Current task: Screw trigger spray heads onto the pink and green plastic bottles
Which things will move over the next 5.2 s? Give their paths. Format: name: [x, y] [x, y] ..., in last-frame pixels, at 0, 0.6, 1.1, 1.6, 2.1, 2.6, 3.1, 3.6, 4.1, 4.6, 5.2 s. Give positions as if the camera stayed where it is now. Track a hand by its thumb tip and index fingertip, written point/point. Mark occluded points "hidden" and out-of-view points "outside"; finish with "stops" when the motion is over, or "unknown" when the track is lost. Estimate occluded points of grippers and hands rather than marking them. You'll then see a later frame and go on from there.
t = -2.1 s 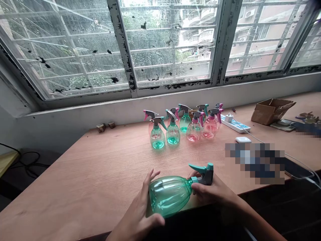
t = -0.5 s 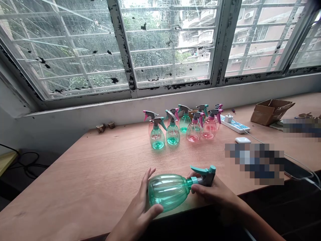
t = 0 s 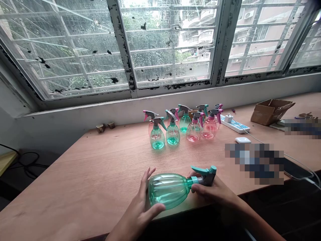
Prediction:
left hand: [161, 202]/[150, 169] [166, 211]/[152, 169] [166, 212]/[151, 169] [165, 212]/[154, 171] [166, 216]/[153, 171] [166, 213]/[153, 171] [164, 211]/[151, 170] [163, 212]/[153, 171] [162, 205]/[153, 170] [164, 207]/[154, 169] [160, 200]/[153, 169]

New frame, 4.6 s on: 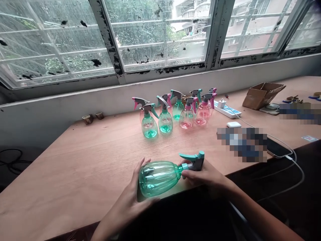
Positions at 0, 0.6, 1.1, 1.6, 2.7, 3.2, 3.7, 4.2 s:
left hand: [155, 194]/[145, 159] [151, 188]/[143, 159] [152, 190]/[144, 159] [146, 194]/[142, 159] [154, 196]/[143, 159] [158, 204]/[143, 159] stops

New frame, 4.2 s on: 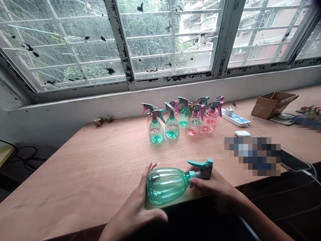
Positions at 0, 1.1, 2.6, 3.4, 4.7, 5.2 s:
left hand: [166, 210]/[152, 163] [162, 207]/[153, 165] [155, 192]/[151, 164] [158, 193]/[156, 168] [163, 205]/[153, 165] [163, 208]/[152, 165]
right hand: [190, 180]/[186, 176] [189, 179]/[188, 176] [190, 179]/[188, 174] [190, 179]/[188, 174] [191, 173]/[190, 172] [190, 175]/[189, 174]

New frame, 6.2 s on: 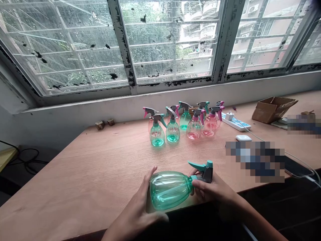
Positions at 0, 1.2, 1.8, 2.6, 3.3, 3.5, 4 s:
green spray bottle with teal trigger: [176, 189] [173, 182] [187, 192] [186, 136] stops
left hand: [167, 216]/[154, 168] [166, 207]/[155, 170] [170, 210]/[172, 182] [170, 215]/[172, 190] [167, 198]/[166, 179] [168, 197]/[166, 179] [166, 198]/[167, 181]
right hand: [191, 181]/[190, 179] [192, 176]/[188, 169] [188, 208]/[185, 172] [182, 136]/[189, 128] [182, 144]/[198, 132] [191, 160]/[198, 146] [201, 179]/[198, 166]

